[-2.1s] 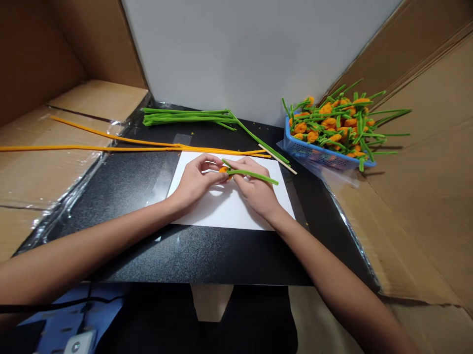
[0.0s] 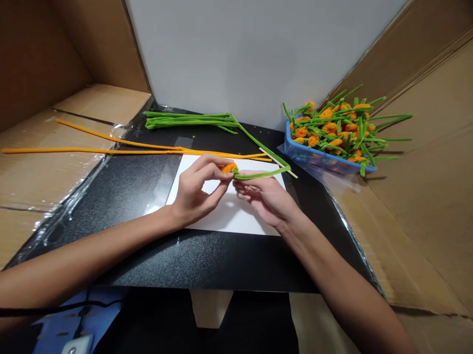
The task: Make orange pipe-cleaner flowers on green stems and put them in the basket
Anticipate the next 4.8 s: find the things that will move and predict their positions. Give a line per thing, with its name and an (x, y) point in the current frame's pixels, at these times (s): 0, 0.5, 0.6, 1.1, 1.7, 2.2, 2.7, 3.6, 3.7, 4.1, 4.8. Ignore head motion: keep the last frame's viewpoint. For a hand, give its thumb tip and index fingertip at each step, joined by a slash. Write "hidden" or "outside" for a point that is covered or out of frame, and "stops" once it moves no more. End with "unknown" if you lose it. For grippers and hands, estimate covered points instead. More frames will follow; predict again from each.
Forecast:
orange pipe-cleaner flower with green stem: (251, 176) (250, 172) (249, 171) (248, 173) (240, 191) (248, 172) (244, 172) (246, 158) (245, 155) (239, 161) (225, 160)
left hand: (230, 180)/(229, 182) (235, 174)/(227, 173) (235, 175)/(227, 174) (232, 175)/(225, 166) (228, 190)/(239, 188) (232, 174)/(227, 170) (234, 184)/(225, 184) (235, 174)/(231, 171) (234, 176)/(236, 172) (233, 187)/(236, 186) (229, 178)/(226, 180)
right hand: (233, 177)/(239, 180) (235, 174)/(234, 177) (236, 175)/(233, 178) (234, 172)/(236, 176) (230, 175)/(237, 190) (234, 173)/(234, 170) (246, 165)/(235, 174) (232, 170)/(233, 169) (236, 169)/(239, 168) (235, 174)/(238, 175) (231, 179)/(229, 177)

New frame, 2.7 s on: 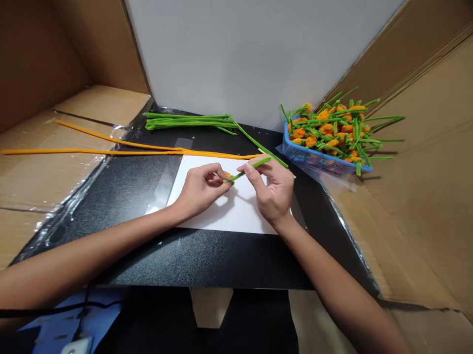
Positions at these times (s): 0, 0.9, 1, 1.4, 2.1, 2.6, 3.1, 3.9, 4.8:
orange pipe-cleaner flower with green stem: (243, 172) (245, 158) (244, 155) (239, 161) (225, 161) (234, 160) (242, 160) (243, 163) (223, 186)
left hand: (233, 184)/(224, 184) (234, 174)/(231, 171) (234, 176)/(235, 172) (233, 187)/(236, 186) (228, 178)/(225, 180) (228, 176)/(230, 175) (226, 177)/(226, 177) (225, 176)/(225, 176) (238, 176)/(222, 183)
right hand: (245, 165)/(235, 174) (231, 170)/(233, 169) (236, 169)/(239, 168) (234, 173)/(238, 175) (230, 179)/(229, 176) (231, 174)/(233, 175) (229, 172)/(232, 172) (229, 173)/(232, 174) (238, 182)/(222, 178)

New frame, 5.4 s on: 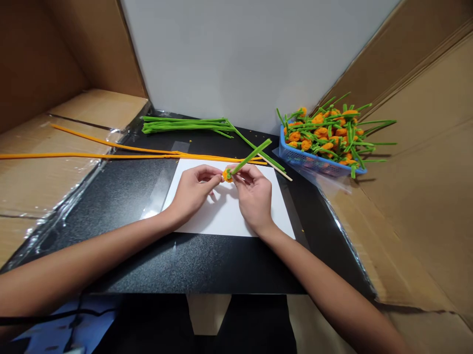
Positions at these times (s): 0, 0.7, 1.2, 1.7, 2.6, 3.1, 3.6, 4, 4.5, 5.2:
orange pipe-cleaner flower with green stem: (242, 164) (240, 167) (235, 184) (236, 195) (241, 192) (233, 188) (232, 185) (239, 178) (238, 184) (234, 170)
left hand: (228, 177)/(225, 176) (231, 180)/(224, 175) (223, 176)/(217, 168) (224, 184)/(225, 174) (225, 185)/(232, 172) (225, 183)/(227, 177) (221, 176)/(222, 173) (227, 174)/(227, 174) (228, 181)/(231, 174) (226, 188)/(233, 182)
right hand: (231, 175)/(229, 173) (232, 176)/(227, 178) (232, 172)/(226, 178) (226, 180)/(227, 180) (230, 178)/(230, 180) (226, 184)/(222, 188) (233, 170)/(228, 183) (223, 182)/(228, 180) (224, 182)/(223, 181) (227, 177)/(226, 183)

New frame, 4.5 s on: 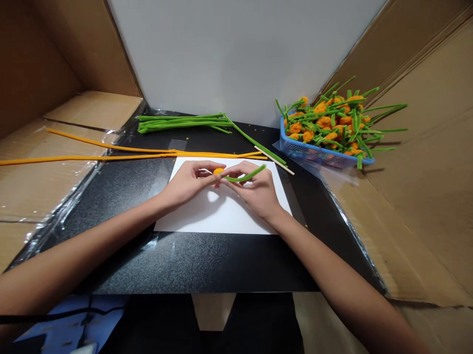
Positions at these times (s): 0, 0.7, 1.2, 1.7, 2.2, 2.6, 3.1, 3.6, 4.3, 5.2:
orange pipe-cleaner flower with green stem: (237, 180) (232, 166) (239, 164) (240, 164) (247, 165) (249, 167) (249, 164) (245, 164) (232, 159) (241, 173)
left hand: (226, 178)/(230, 170) (224, 185)/(232, 178) (232, 180)/(233, 173) (231, 180)/(229, 173) (229, 173)/(224, 161) (230, 176)/(225, 178) (229, 178)/(223, 178) (226, 175)/(222, 175) (228, 179)/(218, 169) (228, 181)/(216, 170)
right hand: (221, 179)/(221, 178) (225, 174)/(224, 179) (229, 170)/(225, 173) (229, 173)/(224, 175) (232, 172)/(228, 173) (233, 174)/(226, 174) (233, 172)/(228, 173) (231, 173)/(226, 174) (236, 164)/(226, 169) (226, 175)/(222, 172)

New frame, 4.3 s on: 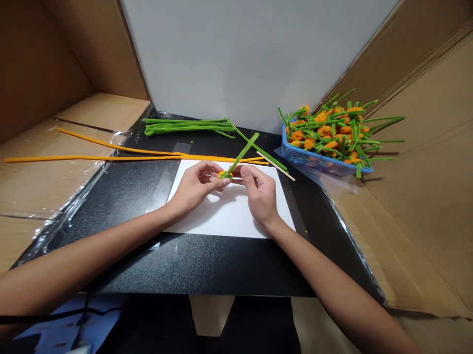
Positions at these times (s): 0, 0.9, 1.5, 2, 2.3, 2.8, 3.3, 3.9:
orange pipe-cleaner flower with green stem: (236, 163) (244, 177) (244, 175) (236, 189) (239, 175) (239, 169) (252, 149) (311, 115)
left hand: (231, 183)/(222, 173) (231, 185)/(220, 174) (229, 177)/(228, 173) (229, 182)/(222, 177) (229, 178)/(223, 175) (221, 164)/(222, 170) (199, 163)/(200, 159) (197, 159)/(199, 159)
right hand: (240, 169)/(229, 173) (229, 178)/(225, 176) (232, 180)/(227, 182) (228, 188)/(220, 193) (229, 181)/(224, 181) (225, 183)/(225, 172) (232, 174)/(241, 160) (297, 126)/(302, 122)

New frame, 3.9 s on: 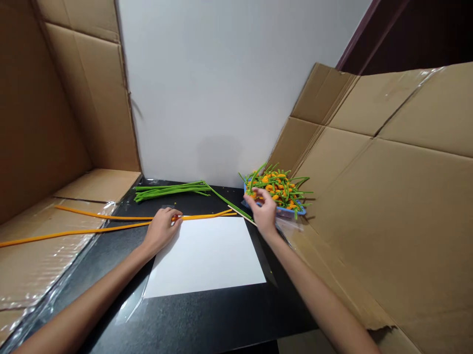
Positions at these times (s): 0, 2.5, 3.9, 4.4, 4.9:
long orange pipe cleaner: (133, 226) (133, 226) (258, 298) (259, 301) (260, 303)
thin wooden stick: (242, 215) (242, 215) (198, 223) (196, 230) (190, 231)
left hand: (181, 218)/(182, 218) (179, 218)/(178, 221) (200, 224)/(199, 229) (204, 227)/(207, 223) (199, 231)/(205, 222)

